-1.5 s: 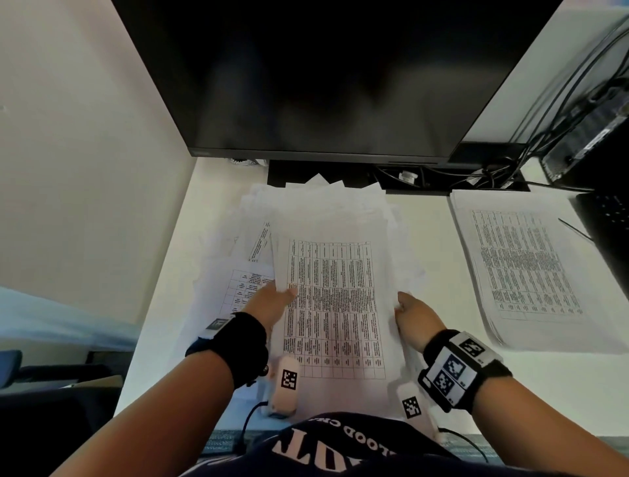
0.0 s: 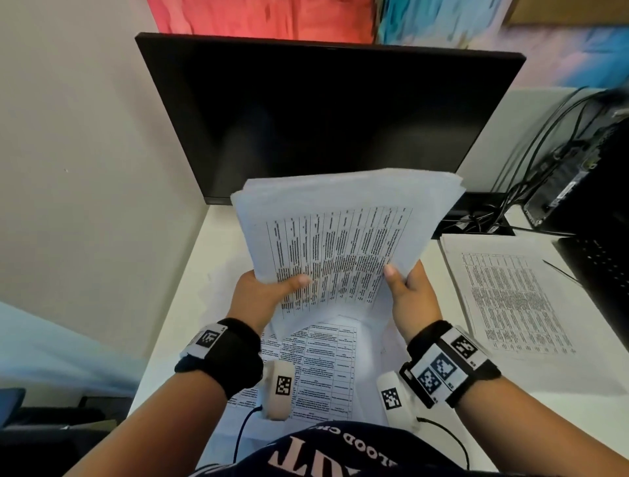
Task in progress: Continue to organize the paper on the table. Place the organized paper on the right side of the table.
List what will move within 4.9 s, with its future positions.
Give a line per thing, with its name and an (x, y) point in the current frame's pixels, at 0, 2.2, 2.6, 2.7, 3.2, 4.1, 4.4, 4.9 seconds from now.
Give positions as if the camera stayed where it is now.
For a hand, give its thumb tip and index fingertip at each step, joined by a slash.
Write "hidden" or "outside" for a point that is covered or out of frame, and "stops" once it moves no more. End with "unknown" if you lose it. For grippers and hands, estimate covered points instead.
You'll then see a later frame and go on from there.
sheaf of printed papers: (339, 258) hidden hidden (511, 298) stops
sheaf of printed papers: (305, 372) (305, 372) (305, 372) (305, 372) (305, 372) (285, 339) (306, 333) (289, 318)

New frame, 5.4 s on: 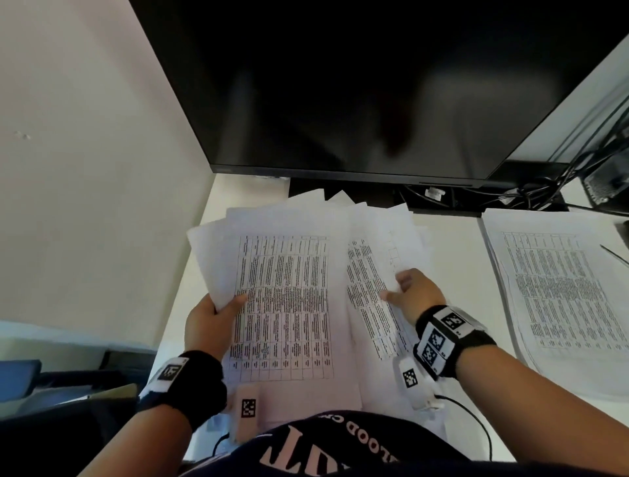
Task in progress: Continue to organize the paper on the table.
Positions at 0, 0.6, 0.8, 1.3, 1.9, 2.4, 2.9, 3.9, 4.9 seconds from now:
sheaf of printed papers: (283, 303) (293, 283) (323, 282) (362, 318) (379, 319) (402, 319) (399, 313) (364, 325) (363, 251)
left hand: (243, 292)/(238, 292) (238, 285)/(243, 295) (272, 274)/(272, 282) (318, 297)/(293, 271) (296, 312)/(310, 295) (318, 304)/(321, 295) (269, 259)/(272, 258) (323, 334)/(315, 322) (282, 233)/(268, 209)
right hand: (381, 290)/(395, 280) (446, 288)/(440, 282) (444, 296)/(441, 282) (438, 309)/(423, 305) (429, 317)/(431, 316) (458, 315)/(453, 305) (463, 318)/(464, 309) (411, 307)/(428, 302) (441, 241)/(458, 203)

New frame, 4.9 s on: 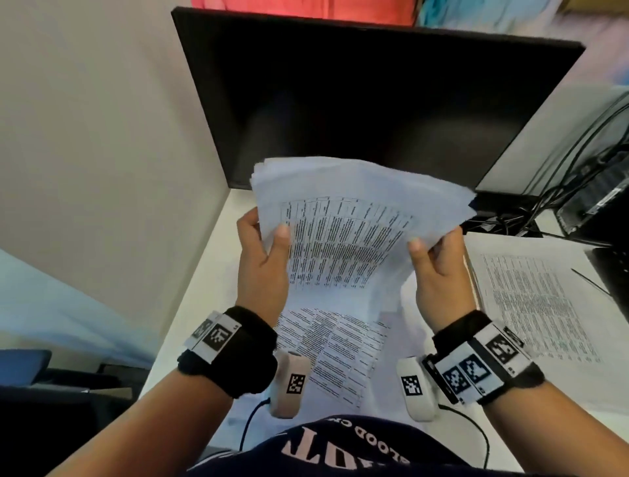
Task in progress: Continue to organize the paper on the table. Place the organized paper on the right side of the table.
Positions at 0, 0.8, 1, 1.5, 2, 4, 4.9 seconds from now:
sheaf of printed papers: (349, 246) (337, 238) (338, 234) (336, 229) (340, 221) hidden (534, 308)
left hand: (284, 225)/(275, 206) (269, 216)/(267, 205) (281, 217)/(275, 199) (266, 211)/(263, 195) (292, 249)/(288, 235) unknown
right hand: (411, 239)/(425, 210) (402, 191)/(421, 149) (425, 190)/(432, 161) (411, 231)/(411, 227) (381, 270)/(386, 257) unknown

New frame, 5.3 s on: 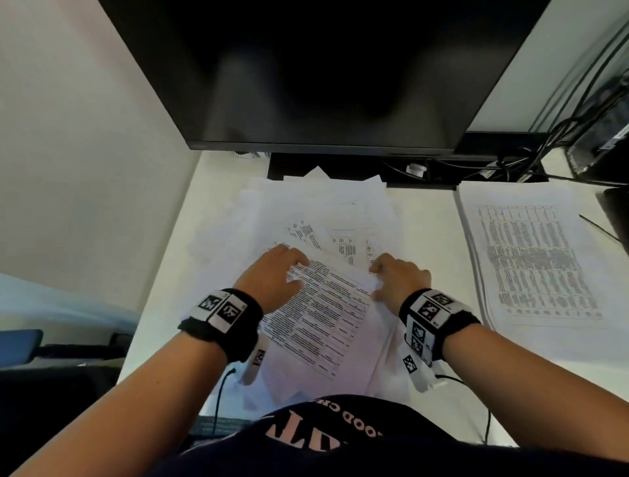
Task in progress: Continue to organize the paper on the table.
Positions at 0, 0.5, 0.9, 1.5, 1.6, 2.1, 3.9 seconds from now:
sheaf of printed papers: (314, 315) (301, 308) (298, 310) (278, 312) (282, 308) (278, 284) (303, 286)
left hand: (303, 279)/(308, 264) (321, 274)/(333, 235) (323, 277)/(323, 264) (296, 279)/(299, 277) (295, 273)/(297, 273) (294, 235)/(306, 218) (267, 270)/(257, 251)
right hand: (372, 290)/(373, 268) (358, 284)/(366, 289) (375, 262)/(365, 274) (347, 283)/(355, 263) (343, 279)/(346, 262) (385, 273)/(375, 271) (381, 285)/(379, 293)

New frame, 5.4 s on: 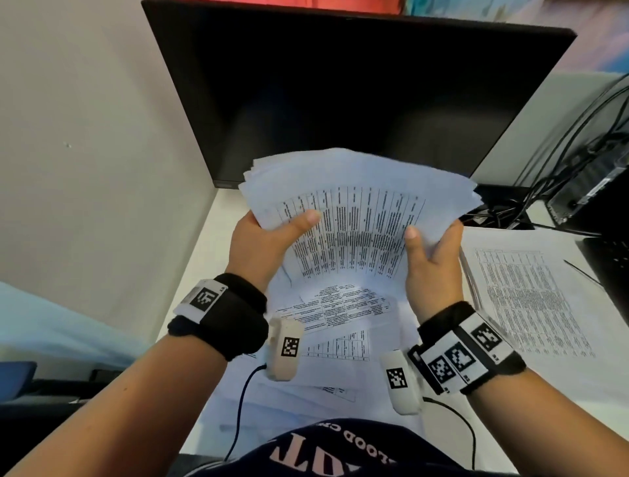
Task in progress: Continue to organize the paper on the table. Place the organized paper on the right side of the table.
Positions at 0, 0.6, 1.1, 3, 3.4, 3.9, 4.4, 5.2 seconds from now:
sheaf of printed papers: (354, 234) (347, 222) (344, 236) hidden hidden hidden (527, 300) (527, 300)
loose bunch of printed sheets: (332, 308) (332, 308) (332, 308) (332, 308) (332, 308) (332, 308) (332, 308) (316, 317)
left hand: (315, 210)/(301, 190) (274, 194)/(276, 181) (273, 208)/(281, 202) unknown
right hand: (411, 228)/(427, 206) (403, 231)/(415, 210) (415, 186)/(435, 130) unknown

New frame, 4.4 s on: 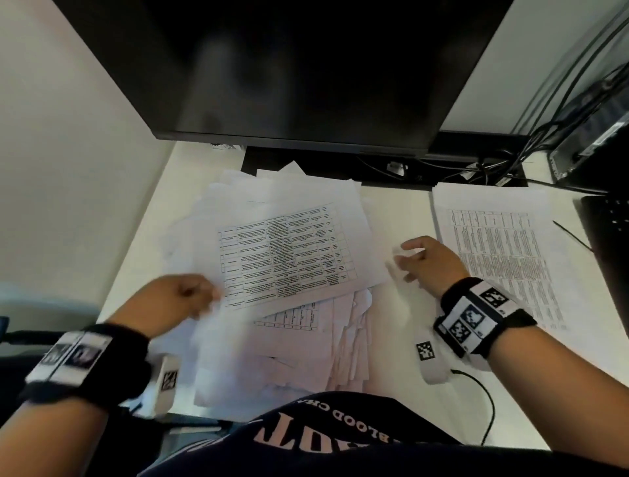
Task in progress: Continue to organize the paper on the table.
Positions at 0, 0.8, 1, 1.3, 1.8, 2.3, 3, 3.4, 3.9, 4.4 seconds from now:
loose bunch of printed sheets: (283, 257) (264, 284) (237, 312) (236, 308) (245, 282) (250, 298) (228, 278) (251, 278) (271, 278) (259, 296)

